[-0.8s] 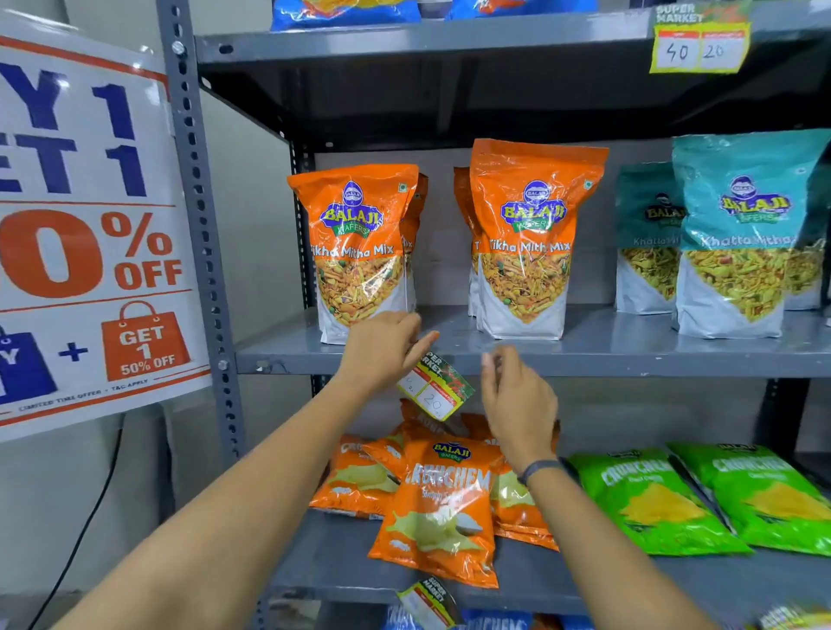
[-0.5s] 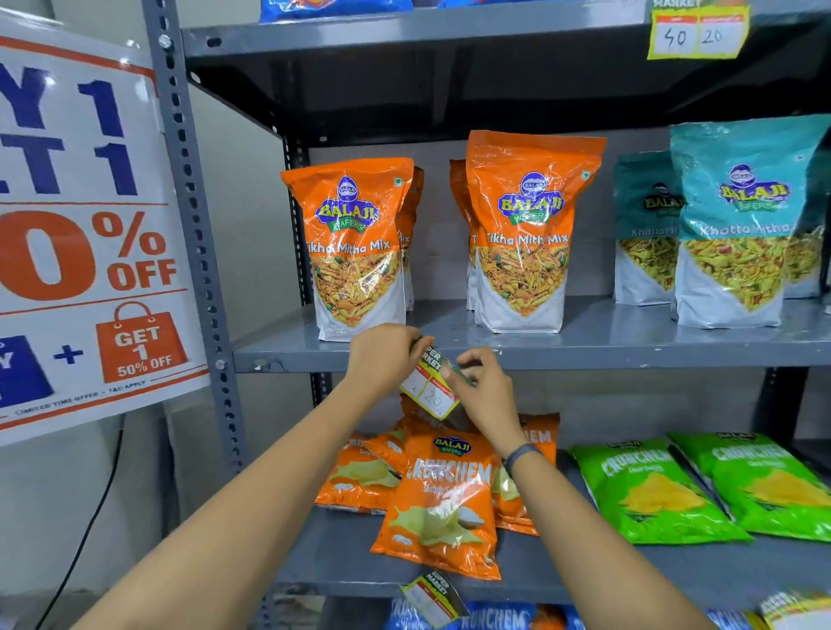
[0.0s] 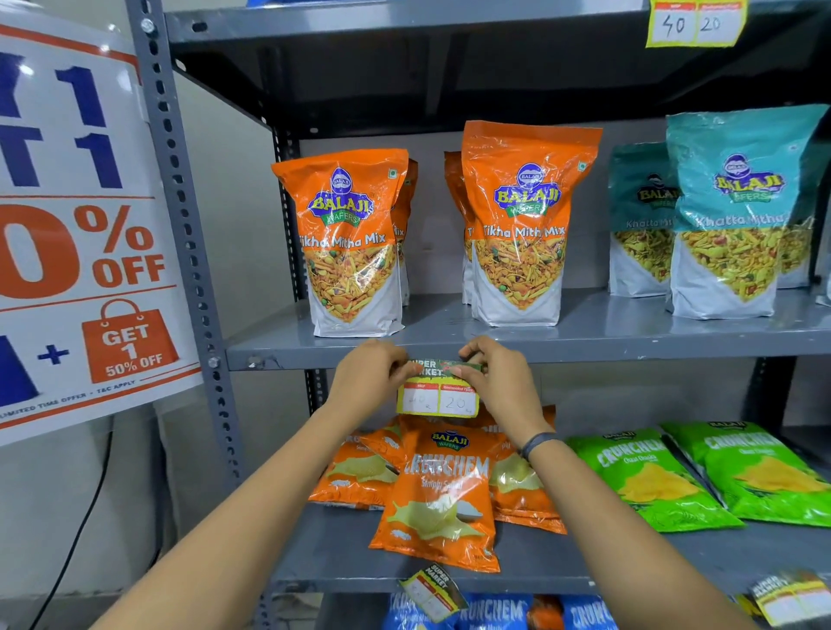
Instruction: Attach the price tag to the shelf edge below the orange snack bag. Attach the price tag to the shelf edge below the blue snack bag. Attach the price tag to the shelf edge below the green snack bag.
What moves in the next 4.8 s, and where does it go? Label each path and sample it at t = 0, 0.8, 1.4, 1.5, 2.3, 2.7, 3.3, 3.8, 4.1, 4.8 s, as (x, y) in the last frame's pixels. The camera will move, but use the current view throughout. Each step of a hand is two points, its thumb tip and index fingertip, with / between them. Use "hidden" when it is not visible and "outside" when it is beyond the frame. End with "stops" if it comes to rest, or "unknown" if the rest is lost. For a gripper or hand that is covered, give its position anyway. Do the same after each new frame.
yellow supermarket price tag: (438, 390) (442, 370) (432, 377) stops
left hand: (419, 360)/(397, 376) (444, 344)/(400, 360) (634, 340)/(616, 356) (711, 347)/(688, 367) outside outside outside outside/(825, 347) (800, 507)/(774, 541) (762, 594)/(784, 614)
right hand: (454, 363)/(464, 357) (459, 345)/(472, 351) (674, 331)/(681, 337) (764, 328)/(767, 335) outside outside outside outside outside (781, 555)/(772, 550)

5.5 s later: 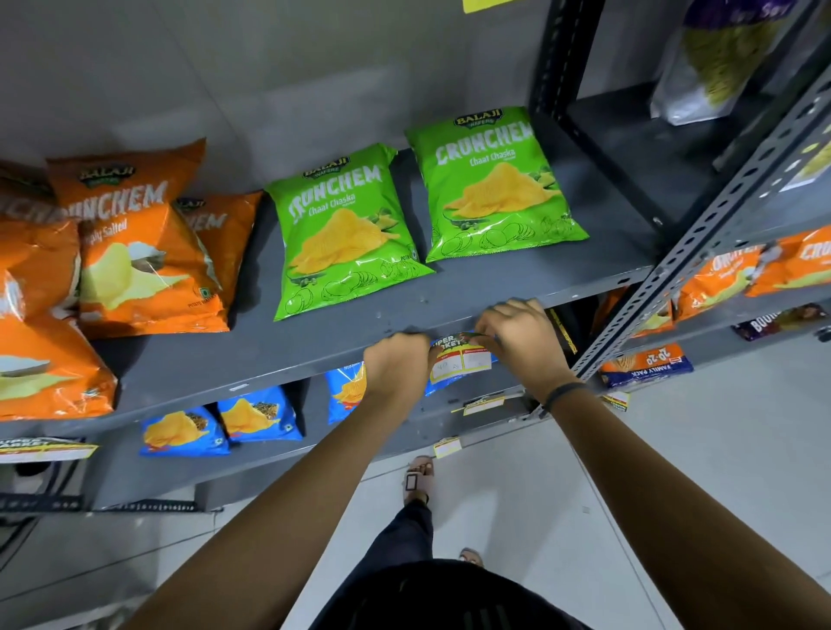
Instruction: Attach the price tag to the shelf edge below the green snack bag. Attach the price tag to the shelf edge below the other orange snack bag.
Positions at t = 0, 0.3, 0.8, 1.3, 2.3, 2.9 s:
yellow supermarket price tag: (460, 357) (456, 341) (460, 341) (426, 353) (341, 382) (341, 382)
yellow supermarket price tag: (45, 449) (45, 449) (45, 449) (45, 449) (55, 469) (47, 472)
left hand: (432, 341)/(415, 349) (432, 345)/(415, 353) (446, 322)/(416, 326) (371, 344)/(356, 363) (24, 422)/(28, 430) (23, 493)/outside
right hand: (472, 344)/(487, 337) (473, 330)/(489, 329) (472, 323)/(485, 322) (421, 337)/(423, 332) (88, 443)/(70, 466) (115, 486)/(92, 476)

